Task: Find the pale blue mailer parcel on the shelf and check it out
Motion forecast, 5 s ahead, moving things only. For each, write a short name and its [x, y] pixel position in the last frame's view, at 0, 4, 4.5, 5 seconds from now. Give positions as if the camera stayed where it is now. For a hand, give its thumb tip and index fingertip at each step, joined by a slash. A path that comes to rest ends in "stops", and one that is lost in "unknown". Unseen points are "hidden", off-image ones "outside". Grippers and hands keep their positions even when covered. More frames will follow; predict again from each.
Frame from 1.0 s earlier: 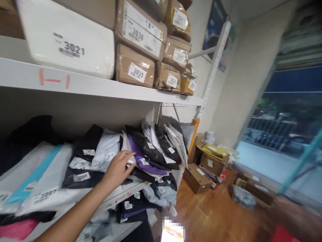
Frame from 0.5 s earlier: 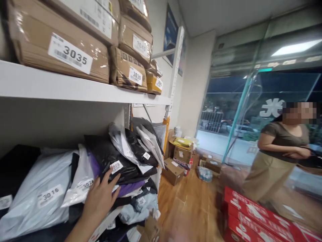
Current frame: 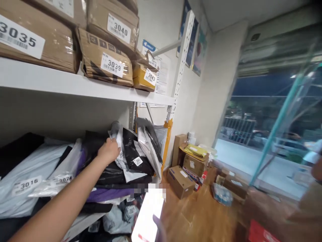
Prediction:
pale blue mailer parcel: [115, 136] hidden hidden outside
smartphone with lit screen: [148, 216] outside outside hidden
right hand: [152, 207]/[146, 205] outside/[165, 227] outside unknown

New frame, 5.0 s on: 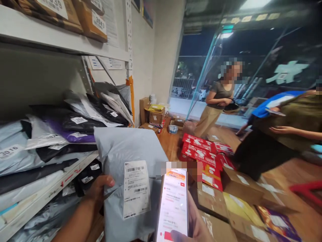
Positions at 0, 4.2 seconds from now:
smartphone with lit screen: [174, 207] outside
left hand: [114, 184]/[119, 178] outside
right hand: [175, 232]/[178, 185] outside

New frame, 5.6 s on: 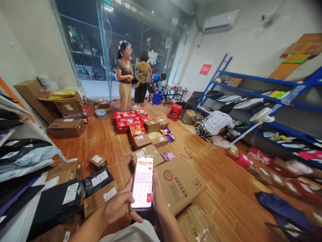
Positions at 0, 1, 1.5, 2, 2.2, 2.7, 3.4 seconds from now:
smartphone with lit screen: [143, 183] [172, 200] [173, 201] [169, 198] [169, 197] [167, 195] [167, 193]
left hand: [134, 201]/[139, 171] [168, 207]/[158, 182] [167, 209]/[162, 184] [163, 204]/[157, 181] [164, 204]/[157, 180] [162, 202]/[155, 177] [163, 202]/[155, 177]
right hand: [155, 172]/[145, 171] [174, 208]/[171, 188] [187, 186]/[174, 192] [181, 190]/[169, 190] [182, 187]/[169, 190] [175, 191]/[168, 186] [174, 188]/[166, 185]

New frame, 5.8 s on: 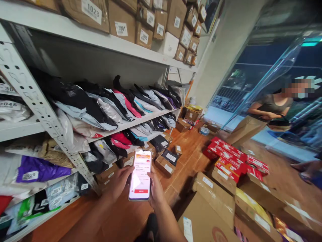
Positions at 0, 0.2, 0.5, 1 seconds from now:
smartphone with lit screen: [141, 175] [145, 178] [173, 170] [201, 162]

